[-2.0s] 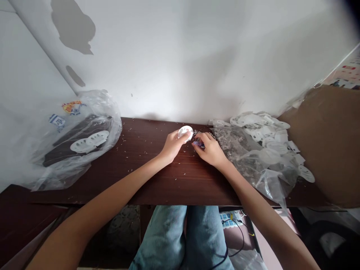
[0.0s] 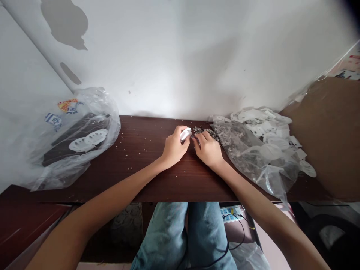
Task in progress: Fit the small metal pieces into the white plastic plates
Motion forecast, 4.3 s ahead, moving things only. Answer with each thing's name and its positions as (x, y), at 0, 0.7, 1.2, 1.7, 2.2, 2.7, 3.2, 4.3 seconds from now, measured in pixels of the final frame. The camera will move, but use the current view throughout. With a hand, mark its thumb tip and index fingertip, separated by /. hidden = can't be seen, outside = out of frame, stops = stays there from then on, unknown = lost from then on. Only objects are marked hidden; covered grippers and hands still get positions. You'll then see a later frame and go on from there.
white round plastic plate: (186, 133) (185, 132) (180, 129) (184, 128) (191, 140) (192, 140) (198, 147) (198, 148)
small purple-handled screwdriver: (198, 141) hidden hidden (218, 141) (205, 141) (208, 138) (210, 134) (205, 137)
left hand: (189, 137)/(189, 130) (191, 132)/(185, 126) (188, 129)/(179, 123) (187, 132)/(187, 122) (192, 143)/(196, 133) (195, 148)/(193, 126) (201, 155)/(199, 129) (201, 156)/(200, 130)
right hand: (194, 139)/(194, 140) (208, 128)/(205, 128) (209, 127)/(211, 131) (212, 148)/(211, 146) (203, 145)/(200, 145) (202, 142)/(205, 140) (201, 137)/(204, 135) (197, 142)/(196, 141)

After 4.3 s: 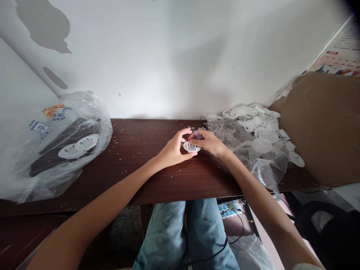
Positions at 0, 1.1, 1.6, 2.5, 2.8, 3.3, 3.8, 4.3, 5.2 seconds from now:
white round plastic plate: (191, 147) (190, 142) (191, 142) (191, 145) (190, 143) (178, 126) (180, 128) stops
left hand: (195, 155)/(192, 129) (192, 149)/(186, 126) (184, 141)/(187, 138) (184, 145)/(189, 146) (184, 145)/(189, 140) (181, 131)/(174, 125) (185, 133)/(181, 128) (185, 135)/(182, 135) (183, 136)/(182, 132)
right hand: (190, 142)/(190, 141) (191, 136)/(194, 137) (191, 137)/(193, 136) (191, 138)/(193, 134) (190, 138)/(194, 134) (191, 136)/(190, 135) (189, 138)/(187, 137) (189, 140)/(188, 141) (195, 128)/(194, 134)

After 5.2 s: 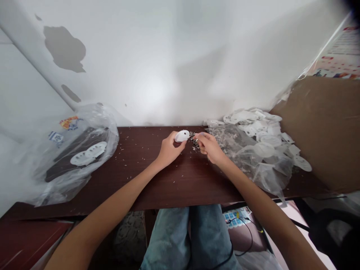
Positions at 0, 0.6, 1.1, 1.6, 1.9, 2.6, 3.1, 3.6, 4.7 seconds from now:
white round plastic plate: (182, 136) (186, 142) (184, 140) (98, 141) (96, 145) stops
white round plastic plate: hidden hidden hidden hidden hidden hidden (221, 123) (183, 135) (188, 134)
small purple-handled screwdriver: hidden (203, 150) (200, 143) hidden hidden hidden hidden (209, 136) (201, 137)
left hand: (185, 142)/(183, 138) (190, 150)/(186, 132) (189, 149)/(183, 132) (108, 141)/(97, 139) (182, 129)/(175, 115) (252, 134)/(251, 121) (226, 126)/(221, 118) (178, 128)/(185, 135) (187, 135)/(184, 135)
right hand: (196, 134)/(196, 140) (191, 141)/(196, 143) (196, 135)/(194, 141) (190, 137)/(187, 143) (187, 146)/(187, 145) (187, 148)/(187, 149) (186, 152)/(186, 149) (208, 136)/(204, 134) (199, 136)/(198, 133)

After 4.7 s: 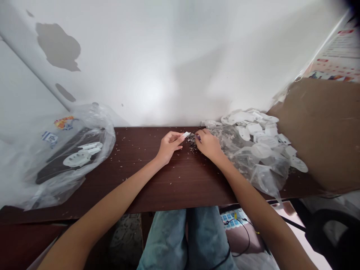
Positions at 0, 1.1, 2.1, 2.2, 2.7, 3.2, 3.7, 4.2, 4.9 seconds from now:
white round plastic plate: (185, 135) (193, 139) (190, 138) (189, 137) (181, 143) (188, 149) stops
small purple-handled screwdriver: (199, 138) (200, 139) hidden hidden (211, 144) (207, 147) (204, 147) (201, 141) (199, 140)
left hand: (184, 137)/(181, 136) (183, 139)/(181, 137) (187, 140)/(188, 137) (189, 142)/(187, 135) (179, 137)/(181, 134) (188, 143)/(189, 143) (187, 143)/(190, 144) stops
right hand: (197, 137)/(196, 135) (193, 137)/(195, 136) (187, 141)/(190, 138) (187, 141)/(190, 137) (206, 148)/(207, 149) (206, 153)/(203, 152) (202, 152)/(203, 153) (191, 143)/(190, 142) (189, 144)/(189, 143)

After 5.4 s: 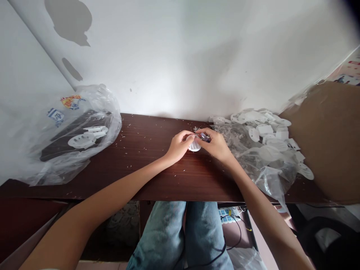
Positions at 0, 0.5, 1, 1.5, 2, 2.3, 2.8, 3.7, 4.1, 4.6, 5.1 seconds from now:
white round plastic plate: (195, 144) (193, 143) (194, 135) (193, 132) (194, 133) (194, 134) (192, 134) (188, 128) (189, 128) (192, 131) (188, 129)

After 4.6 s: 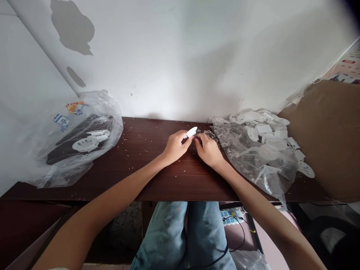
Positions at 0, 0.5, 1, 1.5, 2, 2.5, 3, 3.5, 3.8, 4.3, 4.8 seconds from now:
white round plastic plate: (191, 132) (188, 130) (179, 128) (184, 130) (183, 131) (190, 138) (187, 137) (190, 142) stops
small purple-handled screwdriver: (199, 141) (201, 141) (203, 141) (205, 141) (207, 137) (207, 136) (202, 134) (202, 135) stops
left hand: (193, 138)/(194, 138) (193, 134)/(191, 136) (184, 130)/(179, 126) (188, 134)/(182, 127) (188, 135)/(183, 131) (196, 145)/(192, 132) (191, 142)/(190, 134) (196, 144)/(197, 135) (196, 143)/(197, 139) (193, 140)/(195, 136) (193, 140)/(192, 140)
right hand: (196, 140)/(195, 140) (198, 137)/(197, 137) (213, 129)/(216, 134) (201, 144)/(202, 146) (203, 138)/(201, 139) (204, 136)/(204, 137) (201, 137)/(201, 136) (200, 138)/(201, 137) (198, 140)/(198, 140) (197, 138)/(200, 136) (195, 140)/(197, 138)

